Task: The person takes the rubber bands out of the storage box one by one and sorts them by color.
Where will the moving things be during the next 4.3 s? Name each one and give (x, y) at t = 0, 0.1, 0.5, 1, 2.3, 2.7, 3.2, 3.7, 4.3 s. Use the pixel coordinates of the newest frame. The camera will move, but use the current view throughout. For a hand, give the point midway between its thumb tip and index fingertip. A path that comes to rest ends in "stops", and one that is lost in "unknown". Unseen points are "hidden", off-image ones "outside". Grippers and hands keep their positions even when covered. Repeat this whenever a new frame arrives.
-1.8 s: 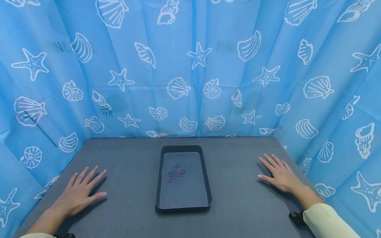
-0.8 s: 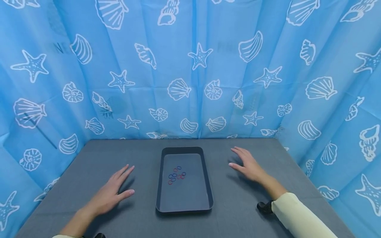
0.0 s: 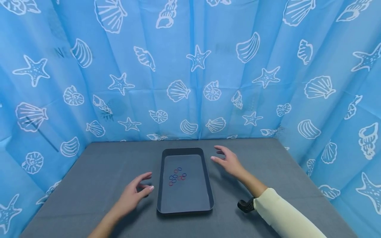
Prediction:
blue rubber band: (180, 169) (180, 169) (180, 169) (180, 169) (180, 169) (179, 169) (180, 169) (180, 168) (190, 160)
left hand: (157, 178) (158, 179) (163, 180) (164, 182) (164, 185) stops
right hand: (217, 152) (214, 152) (203, 153) (192, 155) (182, 165) (182, 168) (183, 169) (185, 166) (194, 159)

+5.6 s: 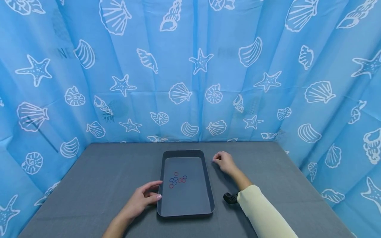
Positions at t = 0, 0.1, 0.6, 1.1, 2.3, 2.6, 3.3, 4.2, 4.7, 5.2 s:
right hand: (217, 160) (218, 160) (219, 160) (220, 161) (213, 153) (206, 154) (192, 160) (188, 174) stops

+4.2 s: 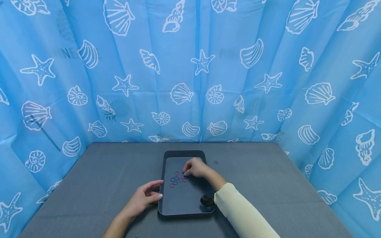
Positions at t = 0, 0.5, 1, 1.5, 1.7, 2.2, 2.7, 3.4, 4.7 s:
blue rubber band: (185, 177) (185, 177) (185, 176) (185, 170) (188, 167) (202, 160) (215, 160) (221, 163) (221, 162)
right hand: (189, 174) (189, 176) (189, 174) (190, 168) (193, 165) (207, 158) (219, 159) (225, 162) (225, 161)

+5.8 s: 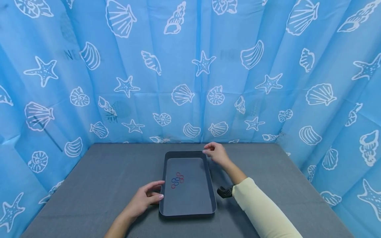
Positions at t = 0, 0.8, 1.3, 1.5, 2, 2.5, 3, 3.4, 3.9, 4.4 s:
red rubber band: (182, 177) (182, 177) (182, 177) (182, 177) (182, 177) (182, 177) (182, 177) (182, 176) (190, 169) (200, 166)
right hand: (207, 150) (192, 158) (186, 166) (185, 168) (185, 174) (186, 176) (185, 176) (186, 174) (193, 167) (203, 164)

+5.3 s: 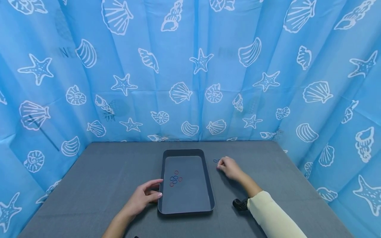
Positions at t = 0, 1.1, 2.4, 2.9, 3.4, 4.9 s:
right hand: (222, 167) (221, 164) (195, 155) (185, 163) (180, 169) (182, 172)

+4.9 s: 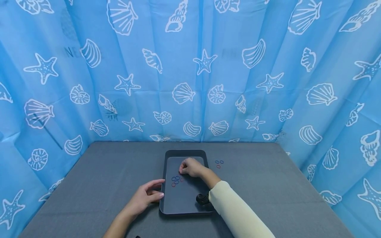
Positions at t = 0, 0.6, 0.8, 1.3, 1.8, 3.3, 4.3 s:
red rubber band: (180, 173) (188, 167) (192, 165) (205, 166) (219, 169) (224, 166) hidden
right hand: (185, 172) (192, 165) (196, 164) (210, 165) (223, 169) (228, 163) (206, 153)

